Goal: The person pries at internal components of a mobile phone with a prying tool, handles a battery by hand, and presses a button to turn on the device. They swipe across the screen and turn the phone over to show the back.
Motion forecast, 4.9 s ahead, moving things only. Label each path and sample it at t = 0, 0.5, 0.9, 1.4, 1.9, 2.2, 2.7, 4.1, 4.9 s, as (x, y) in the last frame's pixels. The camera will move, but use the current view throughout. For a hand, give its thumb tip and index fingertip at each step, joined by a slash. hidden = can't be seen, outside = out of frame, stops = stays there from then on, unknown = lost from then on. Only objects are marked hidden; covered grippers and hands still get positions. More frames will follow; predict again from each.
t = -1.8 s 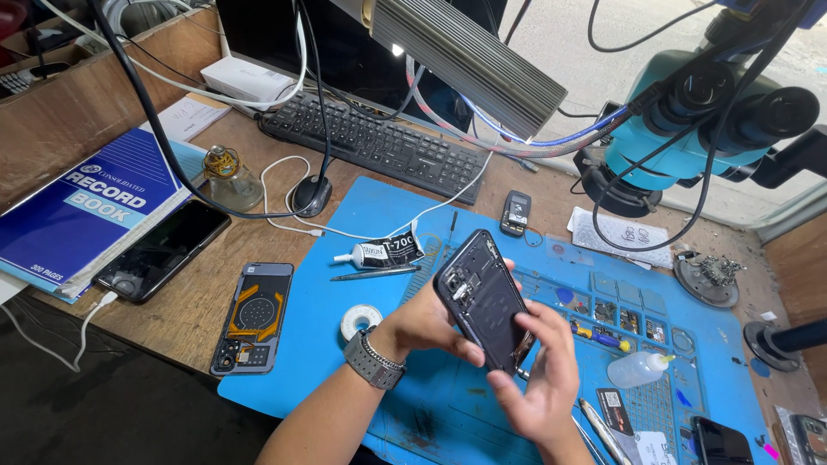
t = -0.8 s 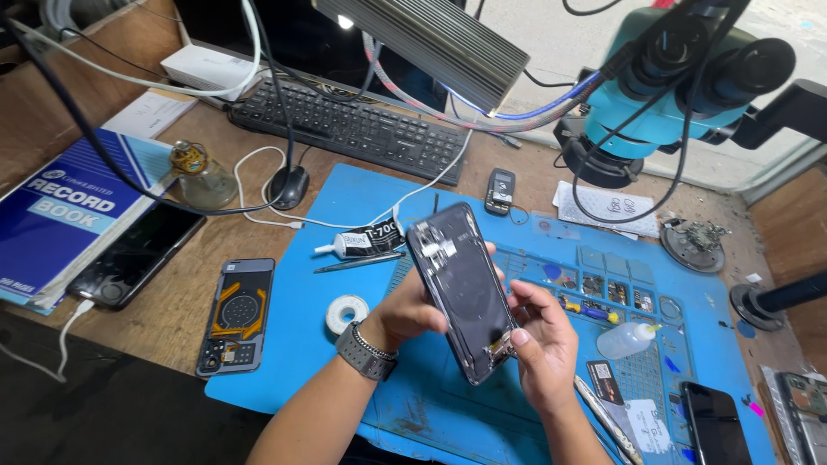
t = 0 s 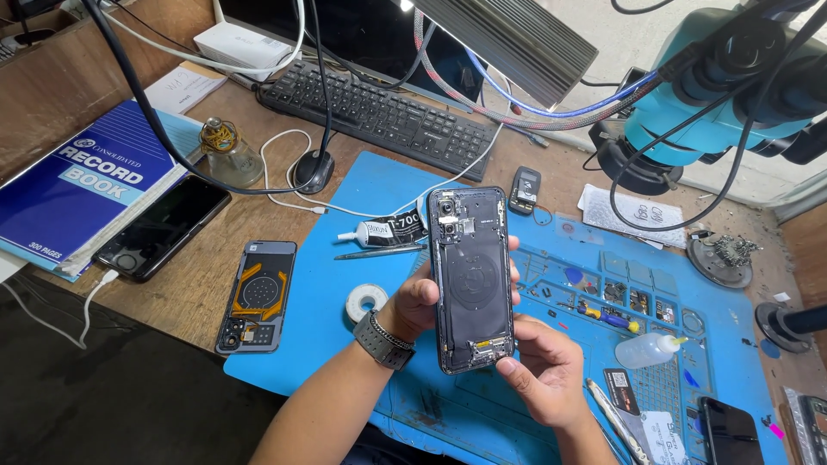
left hand: (436, 293)/(514, 242) (425, 313)/(515, 256) (426, 318)/(515, 258) (426, 319)/(516, 261) (429, 314)/(514, 255) (431, 321)/(514, 250) (435, 327)/(514, 249) (455, 332)/(507, 238) (459, 331)/(503, 237)
right hand: (502, 360)/(494, 331) (488, 361)/(486, 346) (486, 360)/(484, 344) (484, 361)/(481, 342) (492, 362)/(487, 343) (512, 360)/(504, 346) (526, 358)/(512, 344) (557, 329)/(528, 311) (557, 321)/(528, 307)

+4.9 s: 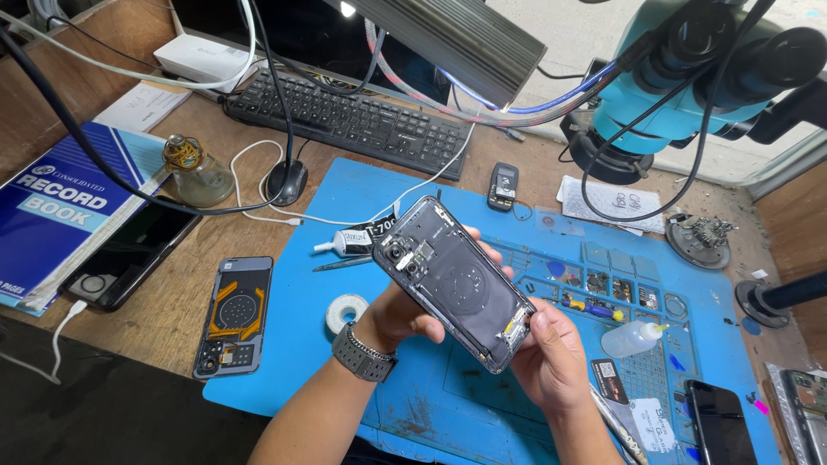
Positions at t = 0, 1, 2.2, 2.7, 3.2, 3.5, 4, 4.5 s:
black smartphone without back cover: (454, 284) (504, 249) (525, 245) (524, 249) (525, 249) (527, 251) (529, 252) (489, 256)
left hand: (435, 334)/(476, 236) (449, 242)/(471, 241) (507, 317)/(512, 230) (506, 311)/(516, 231) (508, 315)/(515, 231) (507, 315)/(512, 231) (503, 318)/(517, 236) (500, 284)/(491, 232)
right hand: (538, 315)/(511, 302) (555, 285)/(509, 264) (569, 293)/(528, 263) (568, 295)/(529, 262) (570, 295)/(530, 262) (572, 296)/(533, 263) (573, 298)/(539, 268) (533, 310)/(503, 287)

